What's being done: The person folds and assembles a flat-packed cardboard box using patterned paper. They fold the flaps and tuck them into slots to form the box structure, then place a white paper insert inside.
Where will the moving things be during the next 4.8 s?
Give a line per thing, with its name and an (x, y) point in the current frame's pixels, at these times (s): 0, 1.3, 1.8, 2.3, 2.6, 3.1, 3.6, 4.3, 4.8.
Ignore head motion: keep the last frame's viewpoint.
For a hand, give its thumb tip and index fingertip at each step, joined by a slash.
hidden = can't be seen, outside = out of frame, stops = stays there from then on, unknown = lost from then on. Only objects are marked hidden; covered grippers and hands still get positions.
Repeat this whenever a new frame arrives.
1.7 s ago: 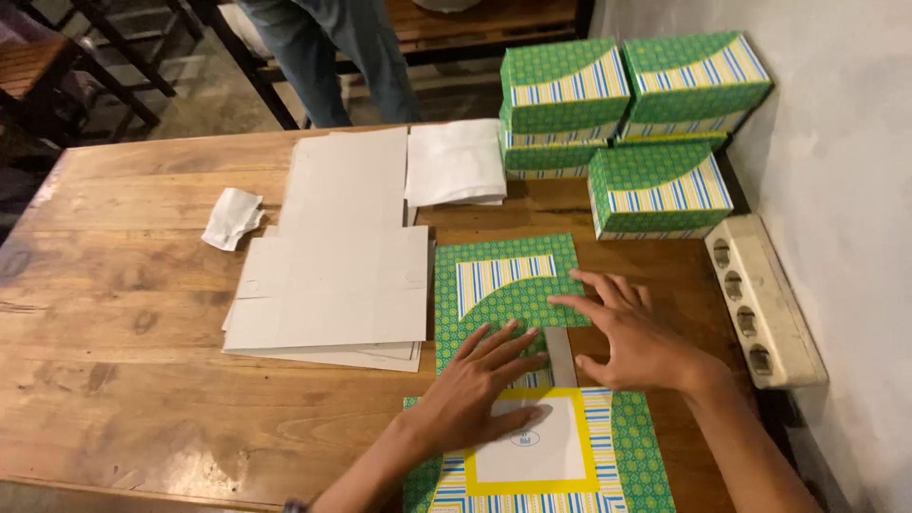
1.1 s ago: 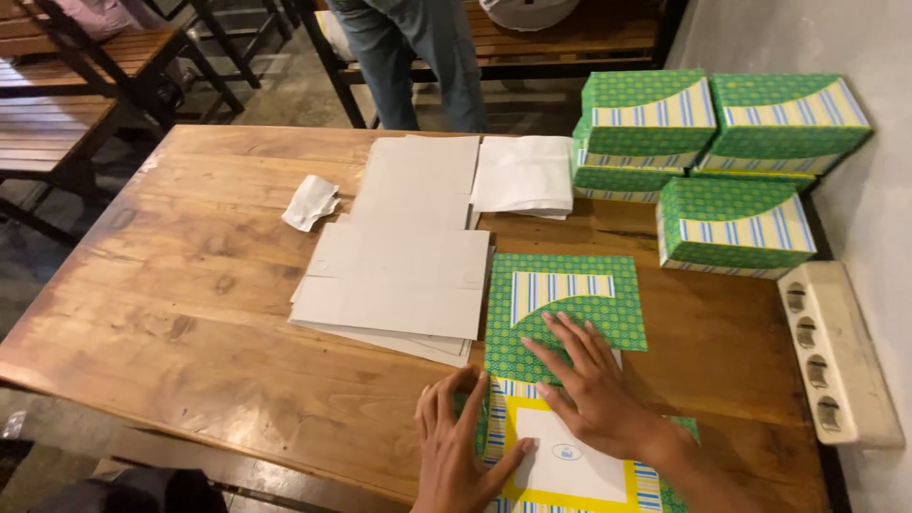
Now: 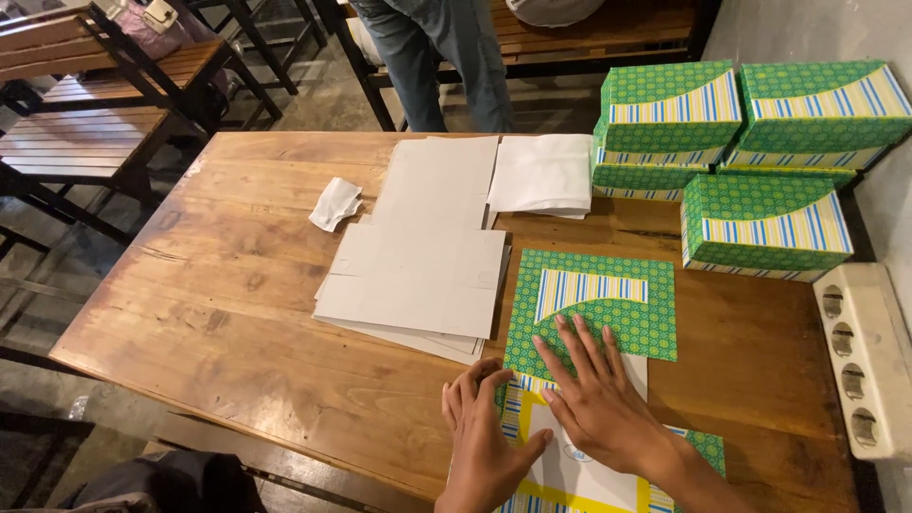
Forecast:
green patterned cardboard box blank: (581, 390) (597, 390) (603, 395) (610, 396) (613, 398) (612, 390) stops
left hand: (547, 434)/(513, 378) (538, 376)/(489, 320) (530, 377)/(502, 345) (548, 402)/(527, 381) (543, 398)/(529, 376) (546, 359)/(544, 331) (554, 365)/(555, 351) (548, 346)/(537, 334) (549, 344)/(539, 331)
right hand: (545, 393)/(535, 339) (549, 390)/(538, 347) (552, 385)/(546, 346) (569, 375)/(557, 335) (568, 373)/(557, 349) (574, 376)/(563, 365) (587, 356)/(571, 325) (556, 387)/(559, 348) (558, 385)/(560, 346)

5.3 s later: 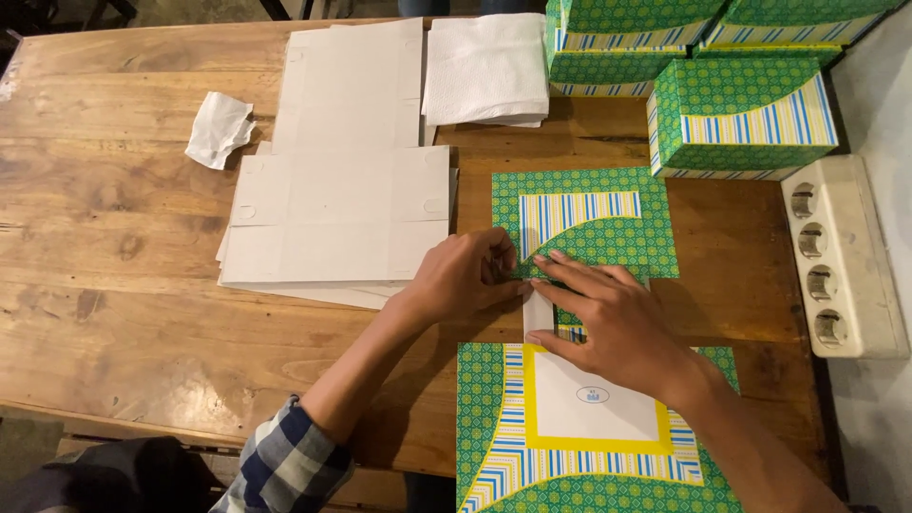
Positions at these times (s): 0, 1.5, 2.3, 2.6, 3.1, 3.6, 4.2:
left hand: (519, 295)/(506, 271) (522, 341)/(519, 268) (521, 300)/(514, 257) (521, 320)/(523, 264) (515, 334)/(524, 265) (519, 294)/(516, 261) (519, 327)/(525, 266)
right hand: (533, 335)/(534, 290) (544, 314)/(530, 290) (543, 313)/(533, 283) (539, 326)/(531, 285) (553, 321)/(528, 282) (558, 319)/(531, 282) (563, 317)/(538, 285)

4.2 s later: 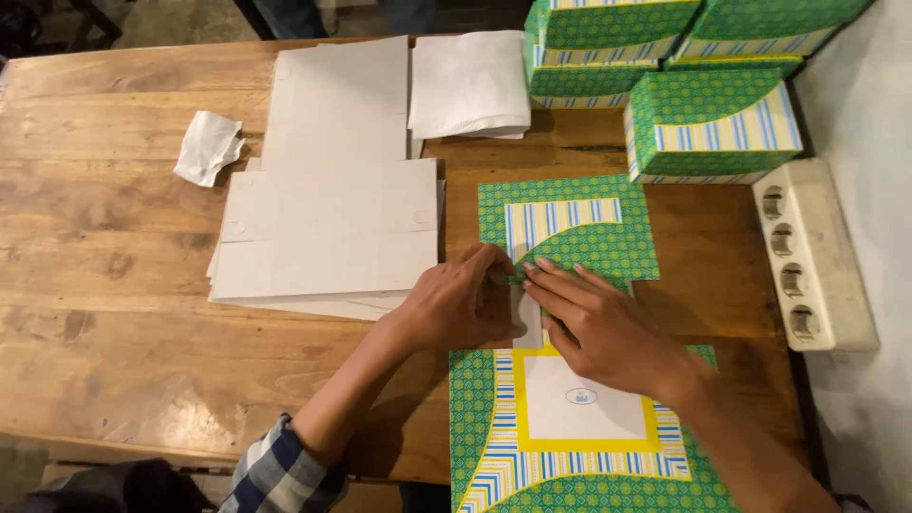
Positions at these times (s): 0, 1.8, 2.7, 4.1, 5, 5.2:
green patterned cardboard box blank: (576, 336) (585, 255) (559, 284) (559, 307) (540, 337) (539, 338)
left hand: (506, 332)/(509, 272) (503, 260)/(479, 256) (511, 301)/(489, 304) (554, 370)/(605, 317) (603, 376)/(600, 294) (603, 377)/(598, 294)
right hand: (547, 321)/(522, 290) (649, 266)/(644, 262) (620, 318)/(660, 342) (664, 260)/(679, 255) (666, 244)/(646, 280) (648, 256)/(640, 284)

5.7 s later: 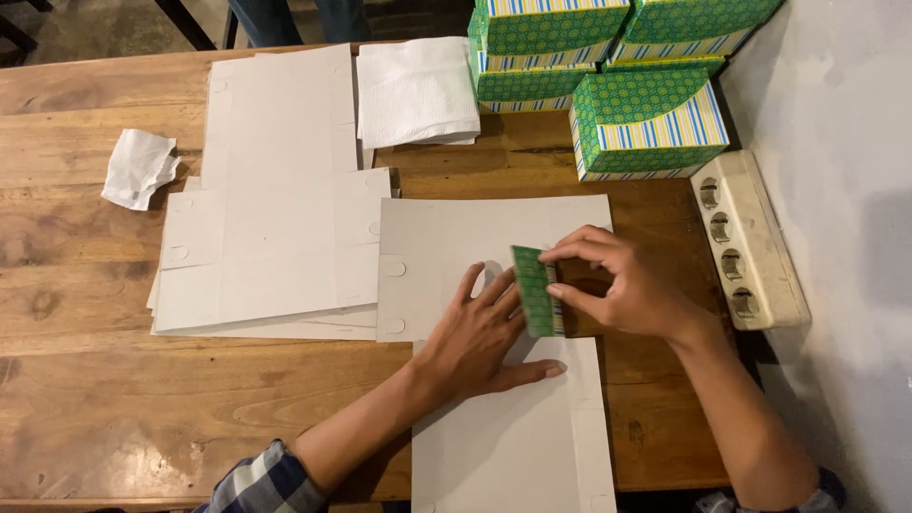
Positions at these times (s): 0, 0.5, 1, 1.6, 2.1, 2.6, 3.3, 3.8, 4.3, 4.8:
left hand: (559, 374)/(546, 297) (534, 337)/(497, 323) (533, 335)/(536, 322) stops
right hand: (552, 294)/(544, 267) (539, 291)/(536, 266) (558, 254)/(560, 245) (557, 277)/(563, 240) (560, 317)/(554, 234) (554, 316)/(552, 230) (560, 275)/(554, 222) (560, 322)/(551, 231) (557, 295)/(549, 230) (558, 281)/(551, 225)

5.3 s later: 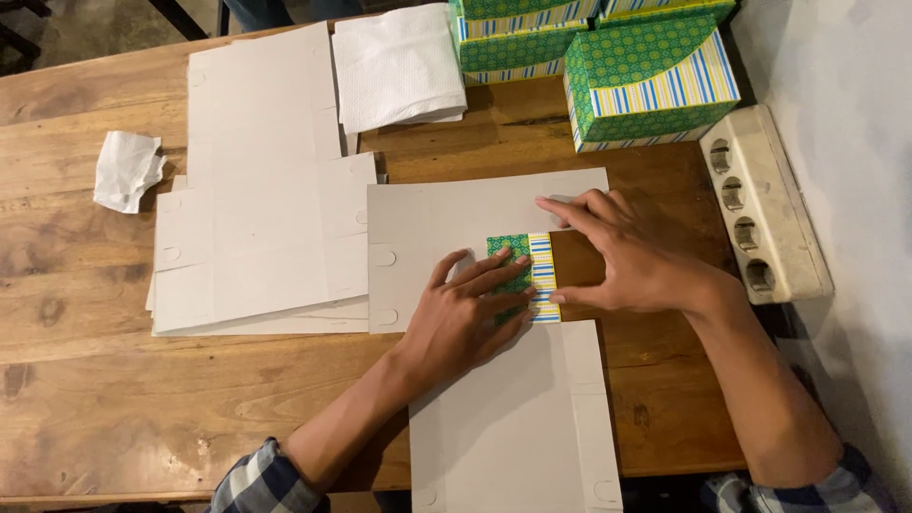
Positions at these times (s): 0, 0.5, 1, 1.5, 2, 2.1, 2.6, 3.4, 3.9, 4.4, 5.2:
green patterned cardboard box blank: (493, 326) (490, 327) (471, 324) (488, 319) stops
left hand: (528, 318)/(531, 299) (387, 274)/(349, 259) (380, 260)/(356, 258) (414, 278)/(433, 254) (444, 284)/(424, 250) (446, 282)/(423, 248) (423, 278)/(418, 234) (420, 255)/(411, 220) (418, 273)/(412, 223) (422, 293)/(415, 229) (431, 305)/(419, 234)
right hand: (553, 302)/(540, 208) (553, 310)/(510, 230) (462, 325)/(428, 292) (470, 329)/(478, 312) (453, 329)/(437, 263) (450, 327)/(436, 261) (455, 325)/(439, 263) (450, 336)/(426, 282) (450, 336)/(426, 282) (450, 335)/(428, 284) (451, 335)/(427, 277)

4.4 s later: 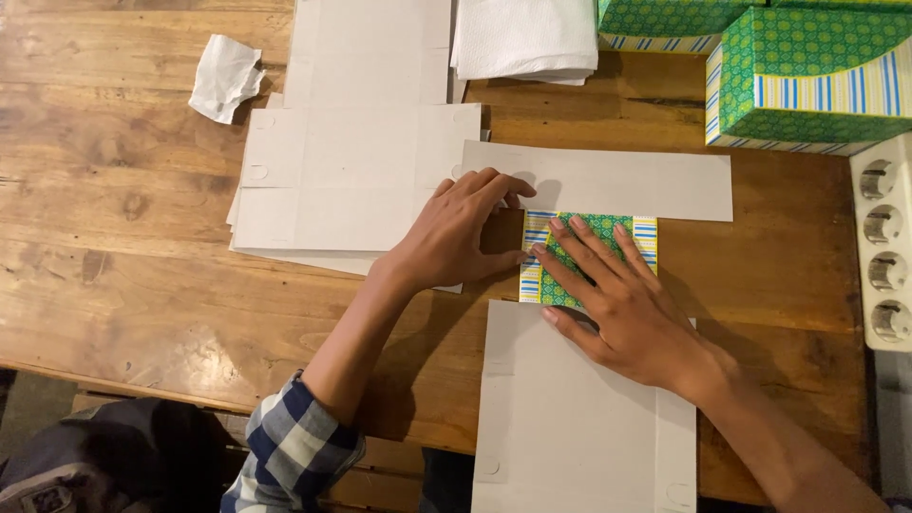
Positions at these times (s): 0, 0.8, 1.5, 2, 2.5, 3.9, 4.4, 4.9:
left hand: (518, 265)/(528, 196) (528, 280)/(533, 202) (529, 295)/(536, 199) (523, 218)/(522, 191) (524, 268)/(530, 194) (534, 248)/(535, 192) (530, 248)/(534, 197) (531, 303)/(540, 201)
right hand: (544, 315)/(530, 257) (548, 315)/(536, 249) (548, 316)/(536, 248) (549, 316)/(535, 250) (549, 314)/(537, 250) (550, 316)/(540, 247) (556, 311)/(578, 218) (601, 257)/(606, 240)

